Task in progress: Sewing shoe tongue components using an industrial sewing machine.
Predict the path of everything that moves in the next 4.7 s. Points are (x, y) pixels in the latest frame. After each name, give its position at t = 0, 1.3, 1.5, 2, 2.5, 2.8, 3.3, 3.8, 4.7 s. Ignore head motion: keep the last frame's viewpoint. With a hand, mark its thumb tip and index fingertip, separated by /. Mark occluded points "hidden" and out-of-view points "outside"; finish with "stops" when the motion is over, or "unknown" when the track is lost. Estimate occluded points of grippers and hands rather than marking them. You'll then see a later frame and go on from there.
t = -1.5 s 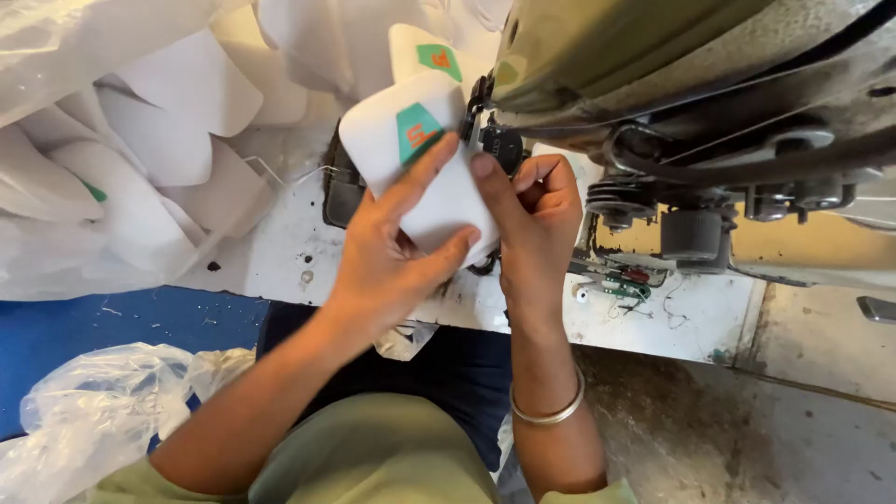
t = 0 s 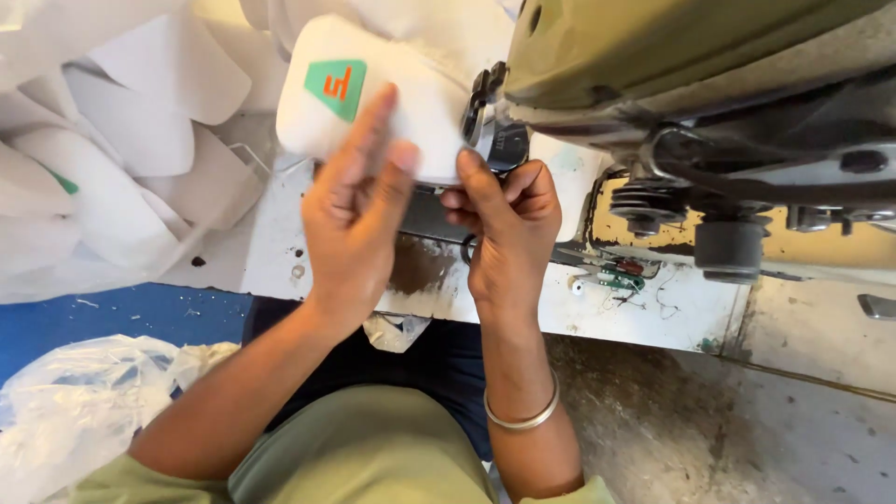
white shoe tongue with green logo: (375, 105) (439, 110) (439, 110) (439, 110) (439, 110) (439, 110) (439, 110) hidden hidden
white shoe tongue with green logo: (175, 67) (175, 67) (179, 78) (394, 272) (416, 266) (420, 277) (423, 178) (426, 141) (372, 102)
left hand: (411, 161)/(382, 101) (274, 119)/(224, 66) (194, 141)/(189, 105) (348, 362)/(354, 314) (440, 348)/(457, 296) (437, 340)/(464, 295) (476, 252)/(463, 154) (454, 230)/(471, 118) (436, 189)/(420, 87)
right hand: (472, 162)/(509, 196) (853, 329)/outside (603, 282)/(629, 280) (429, 290)/(406, 273) (466, 308)/(457, 288) (482, 304)/(468, 281) (495, 186)/(526, 181) (791, 280)/(821, 302) (475, 175)/(499, 203)

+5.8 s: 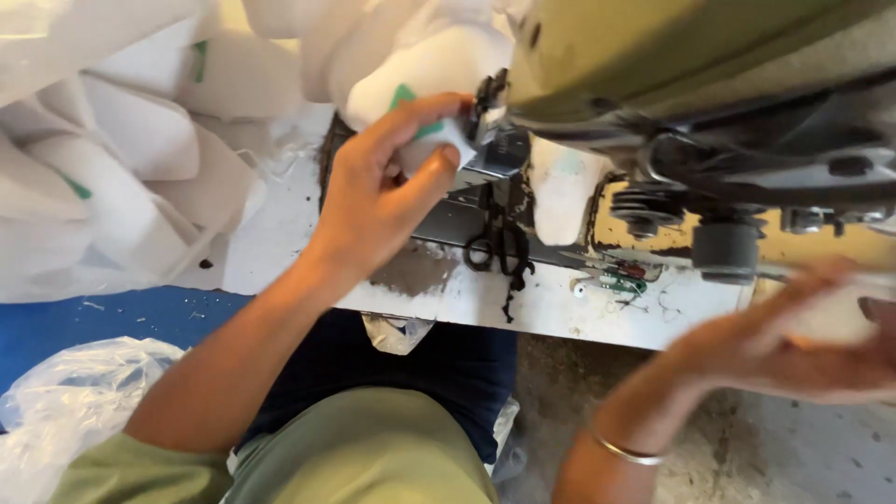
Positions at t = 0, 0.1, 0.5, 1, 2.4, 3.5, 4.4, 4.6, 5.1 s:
white shoe tongue with green logo: (417, 98) (436, 96) (435, 105) (435, 105) hidden hidden hidden hidden hidden
white shoe tongue with green logo: (241, 77) (241, 77) (244, 82) (373, 289) (437, 157) (373, 105) (428, 133) (434, 109) (435, 118)
left hand: (450, 153)/(459, 99) (452, 149)/(465, 96) (273, 117)/(225, 57) (337, 349)/(354, 338) (464, 239)/(480, 123) (457, 180)/(419, 85) (459, 199)/(443, 129) (451, 146)/(455, 79) (279, 41)/outside
right hand: (847, 277)/(890, 303) (835, 287)/(879, 308) (819, 295)/(816, 297) (407, 292)/(388, 277) (811, 303)/(865, 325) (480, 177)/(505, 206) (586, 224)/(622, 220) (870, 303)/outside (711, 297)/(737, 306)

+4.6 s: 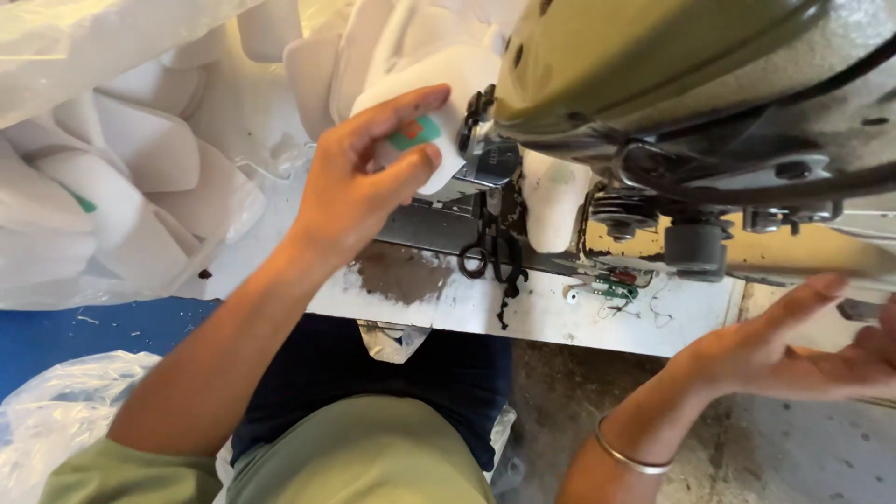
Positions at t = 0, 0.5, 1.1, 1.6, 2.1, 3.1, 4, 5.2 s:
white shoe tongue with green logo: hidden (264, 22) (357, 310) (424, 282) (425, 195) (418, 132) (382, 164) (420, 117)
white shoe tongue with green logo: (148, 143) (148, 143) (148, 143) (148, 143) (148, 143) (148, 143) (148, 143) (148, 167)
left hand: (436, 147)/(438, 85) (271, 54)/outside (328, 310)/(297, 229) (443, 349)/(455, 290) (471, 262)/(459, 163) (416, 203)/(453, 99) (392, 225)/(377, 185) (188, 184)/(114, 127)
right hand: (834, 286)/outside (687, 285)/(712, 294) (405, 327)/(398, 296) (471, 290)/(469, 265) (528, 211)/(545, 197) (460, 196)/(483, 215) (472, 178)/(497, 208) (714, 289)/(723, 292)

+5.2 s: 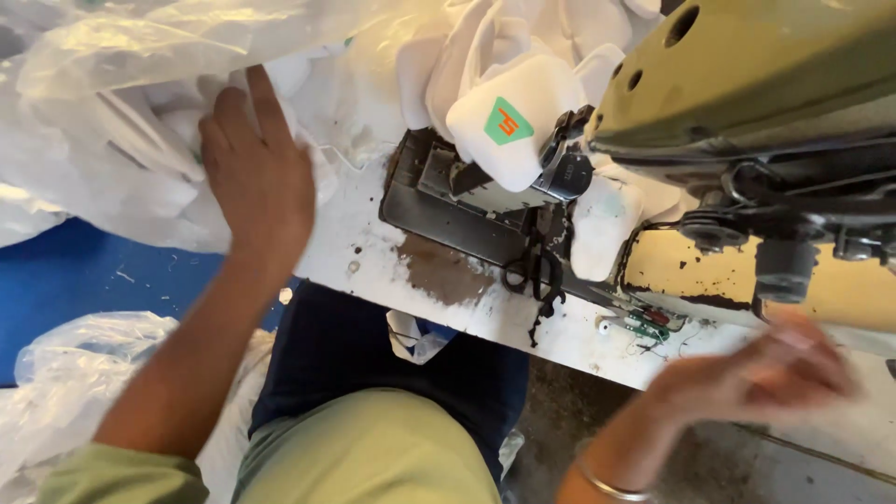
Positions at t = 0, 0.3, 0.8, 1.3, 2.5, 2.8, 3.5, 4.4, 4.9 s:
white shoe tongue with green logo: (259, 119) (333, 138) (465, 289) (498, 197) (514, 124) (505, 108) (477, 169) (526, 130) (526, 130)
left hand: (299, 138)/(258, 72) (333, 194)/(277, 144) (456, 327)/(481, 291) (548, 279)/(555, 199) (523, 181)/(572, 106) (535, 179)/(561, 107) (504, 240)/(508, 189) (349, 183)/(375, 139) (308, 183)/(318, 167)
right hand: (793, 318)/(803, 322) (464, 276)/(458, 262) (506, 316)/(486, 307) (560, 207)/(552, 195) (566, 181)/(581, 214) (567, 176)/(583, 212) (560, 186)/(582, 212) (889, 367)/outside (471, 312)/(495, 288)

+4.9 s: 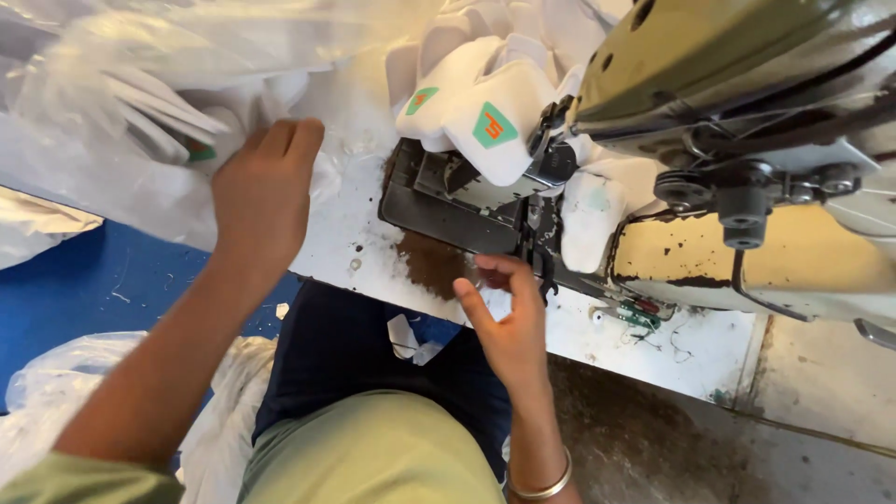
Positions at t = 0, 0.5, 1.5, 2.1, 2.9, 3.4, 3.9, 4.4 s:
white shoe tongue with green logo: hidden (317, 99) (356, 264) (172, 166) (471, 337) (455, 307) (487, 319) (474, 296)
loose white string: hidden hidden (453, 342) (480, 417) (492, 443) (564, 440) (638, 438) (629, 433)
left hand: (302, 168)/(311, 153) (342, 152)/(359, 126) (338, 298)/(355, 302) (165, 210)/(141, 209) (465, 370)/(476, 357) (457, 342)/(468, 284) (492, 363)/(514, 329) (480, 334)/(495, 301)
right hand: (460, 285)/(481, 263) (413, 291)/(419, 272) (485, 418)/(487, 412) (550, 422)/(553, 420) (508, 342)/(501, 323) (560, 410)/(562, 397) (548, 336)/(571, 307) (635, 417)/(654, 412)

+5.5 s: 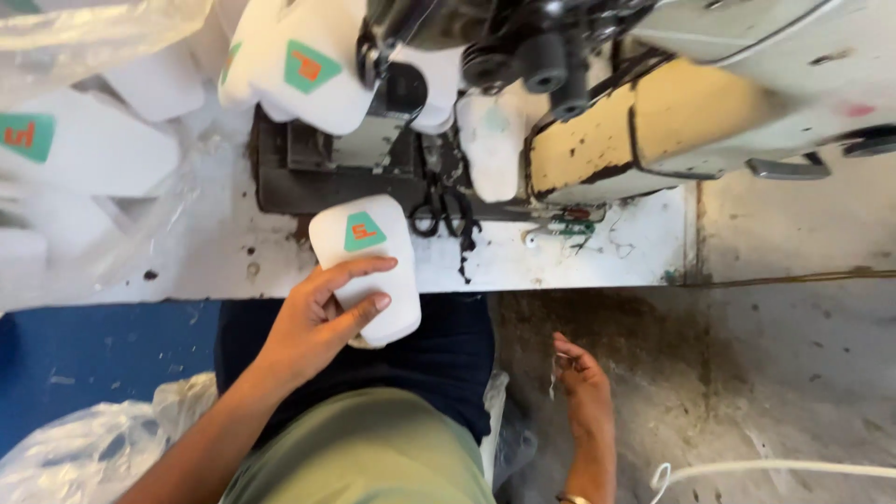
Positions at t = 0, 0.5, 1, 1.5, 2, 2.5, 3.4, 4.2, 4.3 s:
white shoe tongue with green logo: (367, 269) (341, 265) (391, 274) (356, 205) (330, 83) (320, 59) (263, 22) (298, 69) (292, 42)
loose white string: (554, 375) (530, 301) (548, 293) (577, 281) hidden hidden hidden hidden hidden
left hand: (383, 303)/(392, 269) (363, 301)/(370, 267) (403, 317)/(415, 275) (396, 269)/(393, 196) (393, 151)/(351, 45) (360, 148)/(348, 40) (312, 82)/(286, 25) (346, 114)/(327, 56) (336, 91)/(326, 37)
right hand: (557, 368)/(560, 346) (542, 291)/(554, 289) (464, 288)/(443, 272) (412, 210)/(409, 187) (457, 123)/(470, 108) (710, 151)/(764, 157) (370, 80)/(410, 107) (551, 112)/(587, 112) (699, 115)/(747, 133)

